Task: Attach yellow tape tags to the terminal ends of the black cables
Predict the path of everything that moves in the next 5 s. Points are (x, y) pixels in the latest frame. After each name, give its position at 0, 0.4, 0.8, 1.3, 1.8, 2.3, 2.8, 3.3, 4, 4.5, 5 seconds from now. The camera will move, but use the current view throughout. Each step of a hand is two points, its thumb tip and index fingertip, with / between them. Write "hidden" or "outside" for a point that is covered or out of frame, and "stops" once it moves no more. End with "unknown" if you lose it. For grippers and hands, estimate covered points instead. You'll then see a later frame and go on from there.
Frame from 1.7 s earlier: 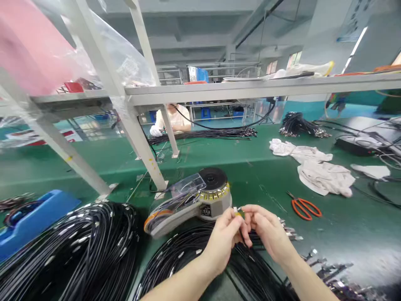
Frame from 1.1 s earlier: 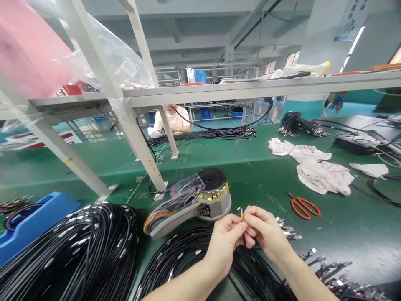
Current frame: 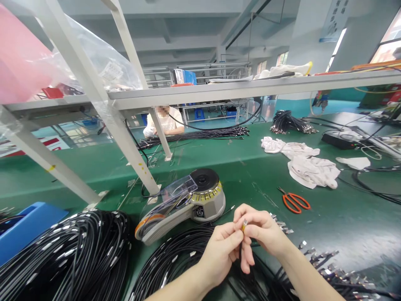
orange-handled scissors: (294, 201) (294, 201) (294, 201) (294, 201) (294, 201) (294, 201) (294, 201) (294, 201) (266, 217) (240, 232) (241, 230)
black cable with yellow tag: (243, 255) (237, 247) (236, 245) (234, 242) (236, 243) (233, 246) (232, 243) (235, 243) (227, 229) (223, 232) (223, 232)
left hand: (243, 228)/(248, 242) (241, 224)/(238, 231) (242, 224)/(238, 230) (237, 219)/(234, 226) (238, 219)/(239, 227) (241, 223)/(238, 232) (237, 219)/(238, 227) (238, 218)/(236, 227) (222, 203)/(225, 210) (221, 204)/(223, 214) (224, 205)/(224, 215)
right hand: (242, 227)/(238, 229) (240, 218)/(238, 220) (240, 216)/(237, 222) (238, 215)/(234, 211) (242, 216)/(235, 212) (241, 218)/(242, 221) (243, 214)/(240, 216) (239, 216)/(233, 217) unknown

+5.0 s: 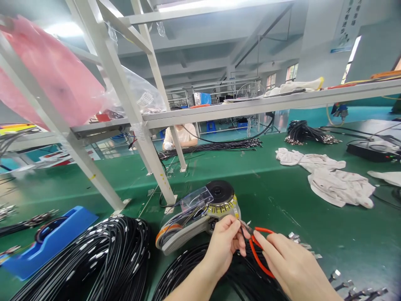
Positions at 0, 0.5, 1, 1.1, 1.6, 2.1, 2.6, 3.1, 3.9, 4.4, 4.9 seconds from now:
orange-handled scissors: (261, 246) (259, 243) (285, 223) (301, 219) (327, 226) stops
black cable with yellow tag: (242, 247) (244, 245) (250, 250) (252, 253) (256, 255) (255, 260) (261, 266) (264, 272) (275, 279) (284, 297) outside
left hand: (242, 219)/(241, 229) (241, 218)/(241, 228) (246, 222)/(248, 232) (249, 227)/(252, 236) (257, 235)/(259, 245) (258, 237)/(259, 247) (262, 245)/(264, 258) (270, 260)/(270, 279) (276, 263)/(269, 268) (283, 275)/(278, 278) (276, 266)/(278, 262)
right hand: (270, 250)/(255, 235) (269, 248)/(254, 233) (299, 229)/(284, 215) (315, 224)/(300, 214) (269, 231)/(261, 229) (258, 230)/(262, 241) (263, 237)/(266, 245) (268, 253)/(265, 257) (264, 249)/(270, 253) (274, 242)/(294, 268) outside

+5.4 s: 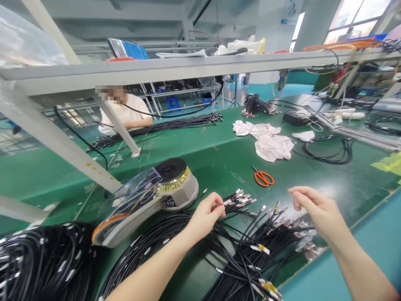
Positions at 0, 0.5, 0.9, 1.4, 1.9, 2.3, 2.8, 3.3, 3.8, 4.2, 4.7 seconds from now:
black cable with yellow tag: hidden (221, 270) (214, 234) (179, 217) (177, 223) (218, 212) (257, 214) stops
black cable with yellow tag and white label: hidden hidden hidden hidden hidden hidden (226, 241) (227, 238) (219, 228) (224, 236) (232, 244)
left hand: (225, 208)/(224, 210) (230, 277)/(228, 275) (222, 236)/(225, 231) (191, 201)/(195, 201) (192, 202)/(191, 210) (224, 249)/(223, 247) (225, 241)/(228, 246) (225, 240)/(228, 246) (222, 235)/(222, 233) (220, 235)/(221, 248) (229, 244)/(229, 252)
right hand: (291, 193)/(287, 194) (252, 209)/(249, 212) (234, 198)/(233, 202) (198, 218)/(193, 226) (186, 218)/(200, 219) (223, 202)/(234, 201) (230, 240)/(235, 254) (232, 239)/(235, 247) (223, 224)/(227, 238) (230, 230)/(235, 244) (235, 241)/(240, 257)

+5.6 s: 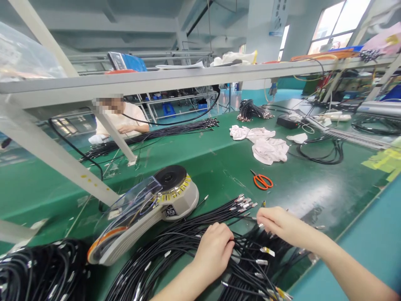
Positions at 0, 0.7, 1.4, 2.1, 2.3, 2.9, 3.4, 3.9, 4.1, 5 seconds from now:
black cable with yellow tag and white label: hidden (273, 255) (270, 257) (267, 256) (268, 254) (274, 284) hidden hidden hidden hidden
black cable with yellow tag: hidden hidden hidden hidden hidden hidden (248, 220) (250, 235) (251, 240) (252, 241)
left hand: (230, 240)/(233, 245) (268, 256)/(269, 267) (266, 262)/(267, 268) (263, 259)/(263, 265) (263, 261)/(262, 269) (239, 218)/(239, 219) (233, 211)/(236, 213) (244, 236)/(249, 245) (246, 241)/(250, 251) (249, 245)/(251, 251)
right hand: (259, 216)/(265, 230) (279, 257)/(285, 270) (275, 262)/(281, 276) (273, 260)/(278, 274) (272, 266)/(274, 279) (281, 275)/(291, 287) (261, 218)/(265, 226) (256, 231)/(259, 240) (257, 239)/(258, 250) (259, 237)/(262, 251)

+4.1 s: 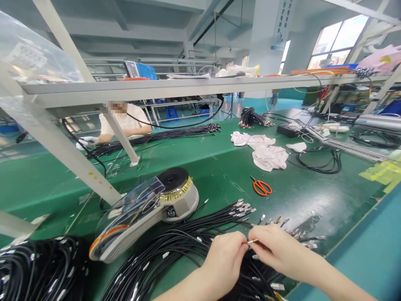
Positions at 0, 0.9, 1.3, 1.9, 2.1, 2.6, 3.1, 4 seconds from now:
black cable with yellow tag: (249, 242) (250, 244) (251, 249) (256, 254) hidden hidden hidden hidden
black cable with metal terminal: hidden hidden hidden (253, 233) (256, 230) (254, 232) (251, 237) (223, 221)
left hand: (244, 243)/(248, 253) (247, 246)/(248, 253) (248, 250)/(247, 265) (243, 249)/(237, 250) (242, 253)/(237, 257) (235, 250)/(239, 250) (248, 252)/(251, 240) (216, 219)/(223, 219)
right hand: (255, 241)/(255, 252) (257, 239)/(260, 253) (257, 249)/(259, 263) (278, 254)/(282, 269) (272, 218)/(266, 222) (267, 227)/(263, 231) (255, 241)/(260, 254) (184, 173)/(191, 179)

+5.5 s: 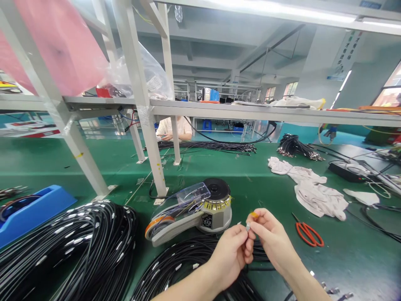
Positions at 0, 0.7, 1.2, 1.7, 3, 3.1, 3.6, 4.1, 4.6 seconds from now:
black cable with metal terminal: (246, 247) (247, 251) (247, 249) (245, 253) (246, 257) (246, 257) (246, 258) (242, 255) (244, 254)
yellow tape strip: (254, 215) (251, 216) (251, 229) (248, 231) stops
left hand: (249, 229)/(251, 237) (251, 230)/(252, 243) (250, 231)/(251, 232) (248, 232)/(248, 235) (250, 237)/(252, 241) (250, 237)/(252, 240) (253, 237)/(250, 241) (242, 222)/(244, 232) (251, 238)/(244, 236)
right hand: (250, 222)/(254, 218) (251, 236)/(249, 221) (254, 228)/(255, 236) (251, 231)/(252, 239) (249, 232)/(255, 244) (249, 232)/(256, 244) (248, 231)/(255, 243) (250, 229)/(250, 240) (253, 227)/(247, 223)

